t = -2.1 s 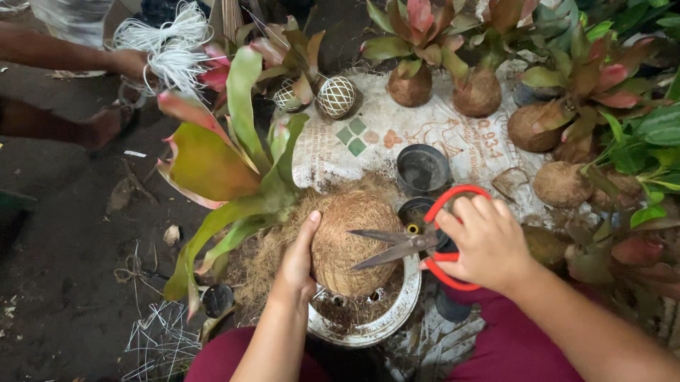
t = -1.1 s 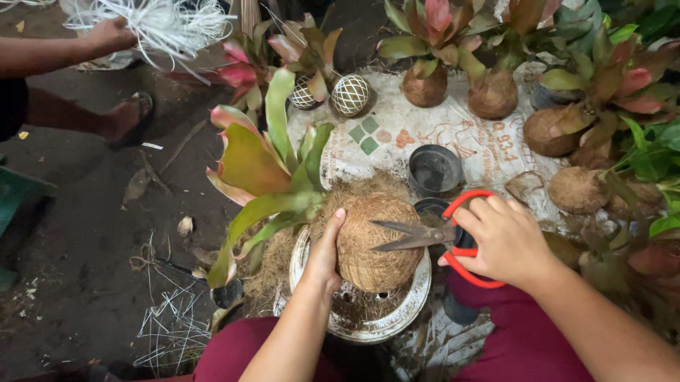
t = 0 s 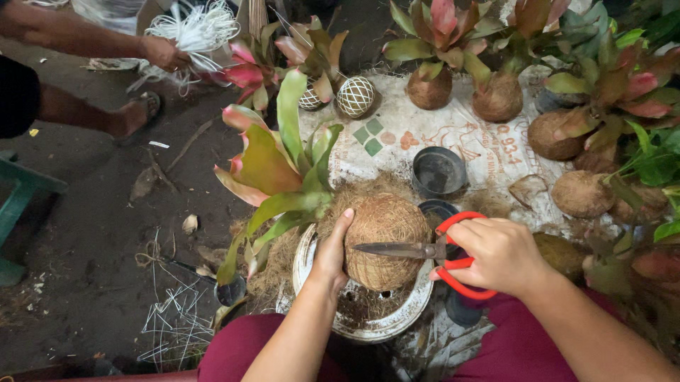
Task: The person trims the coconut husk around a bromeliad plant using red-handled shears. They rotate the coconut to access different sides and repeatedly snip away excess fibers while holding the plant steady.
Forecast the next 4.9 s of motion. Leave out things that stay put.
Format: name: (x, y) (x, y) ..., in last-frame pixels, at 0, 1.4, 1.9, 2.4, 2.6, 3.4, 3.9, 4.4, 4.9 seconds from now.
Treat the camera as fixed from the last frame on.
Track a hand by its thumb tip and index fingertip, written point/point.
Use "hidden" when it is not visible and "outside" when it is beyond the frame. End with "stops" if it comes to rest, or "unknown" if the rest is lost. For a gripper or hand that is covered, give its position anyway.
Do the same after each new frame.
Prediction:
bromeliad in coconut husk ball: (385, 241) (386, 242) (386, 242) (386, 242) (385, 242) (385, 242) (384, 240) (364, 226) (345, 228)
red-handled shears: (437, 250) (434, 250) (432, 252) (431, 253) (429, 253) (425, 255) (432, 250) (481, 234) (454, 249)
left hand: (348, 212)/(363, 216) (350, 213)/(364, 216) (352, 213)/(358, 221) (351, 213)/(361, 218) (351, 214)/(354, 220) (350, 213)/(359, 219) (350, 215)/(340, 226) (310, 207)/(344, 201) (287, 214)/(329, 201)
right hand: (434, 278)/(457, 241) (434, 277)/(453, 240) (432, 276)/(450, 239) (434, 274)/(448, 239) (432, 276)/(447, 240) (433, 275)/(441, 242) (433, 274)/(450, 238) (471, 248)/(494, 223) (439, 278)/(464, 230)

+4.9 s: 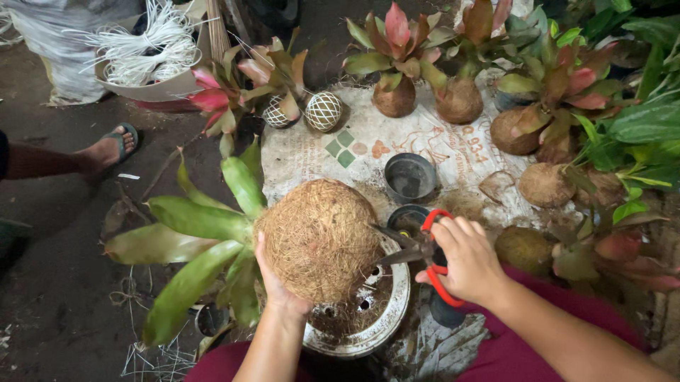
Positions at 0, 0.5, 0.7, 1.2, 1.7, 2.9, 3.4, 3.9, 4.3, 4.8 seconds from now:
bromeliad in coconut husk ball: (319, 240) (315, 237) (310, 232) (313, 232) (312, 230) (311, 229) (307, 228) (293, 229) (291, 229) (299, 232)
red-handled shears: (425, 250) (419, 247) (425, 239) (411, 246) (409, 252) (399, 241) (418, 224) (393, 233) (399, 226) (381, 224)
left hand: (258, 232)/(301, 214) (252, 233)/(298, 213) (245, 230)/(295, 209) (248, 232)/(296, 212) (248, 231)/(299, 209) (248, 230)/(303, 213) (245, 232)/(296, 207) (243, 240)/(293, 215) (243, 239)/(290, 212) (251, 241)/(295, 217)
right hand: (414, 281)/(432, 231) (406, 273)/(436, 241) (413, 264)/(440, 225) (400, 267)/(429, 235) (402, 253)/(419, 223) (392, 243)/(416, 215) (403, 249)/(434, 216) (378, 257)/(408, 221) (385, 253)/(411, 214) (367, 250)/(392, 208)

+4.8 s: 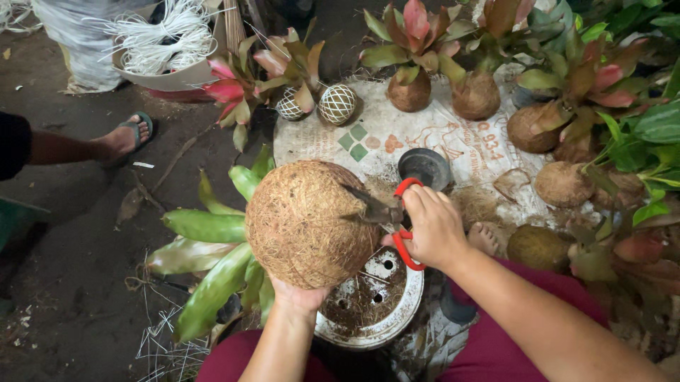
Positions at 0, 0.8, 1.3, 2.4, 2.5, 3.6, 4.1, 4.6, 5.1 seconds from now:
bromeliad in coconut husk ball: (310, 223) (312, 223) (314, 221) (329, 237) (333, 243) (346, 256) (345, 262) (350, 271) (350, 267)
red-handled shears: (393, 216) (395, 218) (405, 212) (411, 216) (414, 220) (452, 214) (428, 228) (428, 232) (444, 228)
left hand: (263, 230)/(307, 207) (264, 232)/(307, 210) (263, 231)/(311, 208) (270, 222)/(315, 205) (272, 222)/(311, 206) (285, 231)/(322, 216) (294, 240)/(311, 221) (302, 245)/(325, 234) (305, 240)/(329, 233)
right hand: (379, 242)/(405, 201) (382, 244)/(414, 209) (389, 242)/(415, 197) (406, 245)/(425, 215) (411, 249)/(431, 222) (447, 246)/(458, 208) (426, 258)/(444, 233) (436, 264)/(439, 223) (447, 258)/(452, 216)

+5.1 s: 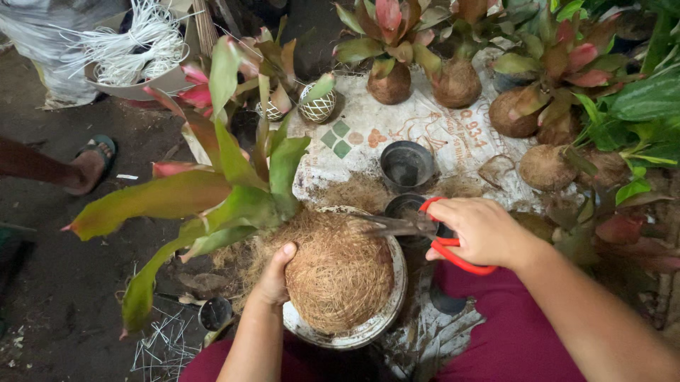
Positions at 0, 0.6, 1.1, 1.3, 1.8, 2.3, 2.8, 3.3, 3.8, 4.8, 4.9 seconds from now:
bromeliad in coconut husk ball: (337, 272) (338, 264) (349, 247) (347, 244) (349, 245) (349, 242) (342, 248) (334, 238) stops
red-handled shears: (423, 227) (398, 231) (404, 209) (399, 207) (415, 232) (406, 228) (396, 231) (409, 260) (401, 303) (392, 279) (392, 280)
left hand: (289, 248)/(315, 239) (310, 231)/(307, 226) (331, 230)/(306, 234) (330, 225)/(310, 218) (325, 222)/(315, 217) (321, 216)/(330, 221) (318, 210)/(319, 218) (302, 201)/(320, 211) stops
right hand: (428, 258)/(430, 214) (390, 251)/(403, 249) (381, 235)/(399, 233) (384, 231)/(399, 233) (416, 260)/(426, 221) (401, 241)/(400, 237) (392, 245)/(405, 232) (411, 286)/(418, 248) (408, 320)/(417, 310) (397, 293)/(411, 295) (397, 293)/(410, 296)

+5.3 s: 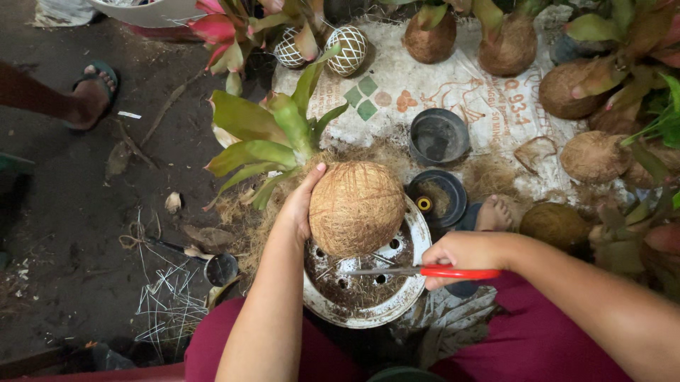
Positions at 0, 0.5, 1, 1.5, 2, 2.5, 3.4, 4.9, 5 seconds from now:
red-handled shears: (421, 271) (419, 266) (415, 264) (431, 268) (424, 261) (423, 259) (425, 262) (413, 240) (408, 240)
right hand: (427, 290)/(436, 284) (422, 284)/(438, 280) (420, 284)/(434, 280) (440, 293)/(453, 279) (431, 279)/(439, 281) (431, 272)/(445, 280) (436, 280)/(446, 280) (432, 266)/(425, 248) (427, 264)/(418, 247)

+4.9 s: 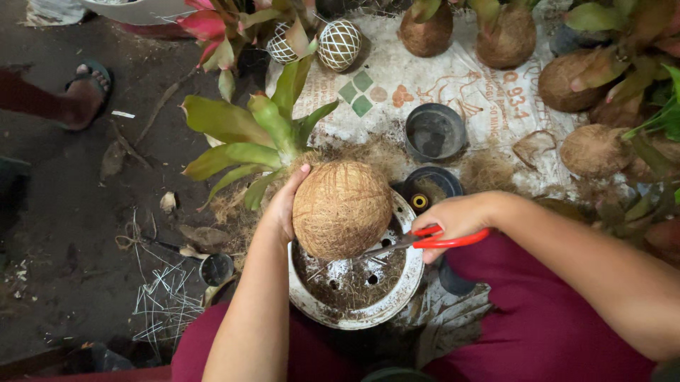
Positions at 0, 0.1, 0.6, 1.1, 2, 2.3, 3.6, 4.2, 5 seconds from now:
bromeliad in coconut husk ball: (341, 209) (341, 209) (342, 210) (341, 209) (343, 207) (360, 216) (364, 219) (356, 213) (362, 214)
red-handled shears: (410, 240) (405, 240) (400, 245) (407, 247) (407, 243) (434, 257) (491, 272) (409, 271) (364, 282)
left hand: (305, 166)/(325, 177) (305, 166)/(325, 177) (306, 166)/(327, 177) (306, 166)/(324, 176) (308, 166)/(327, 177) (341, 176)/(337, 185) (345, 192)/(316, 171) (326, 179)/(314, 177) (335, 179)/(323, 176)
right hand: (429, 266)/(423, 248) (425, 264)/(416, 247) (413, 261)/(421, 258) (415, 266)/(420, 261) (419, 267)/(421, 255) (449, 280)/(450, 248) (500, 302)/(501, 254) (410, 287)/(421, 262) (369, 265)/(378, 265)

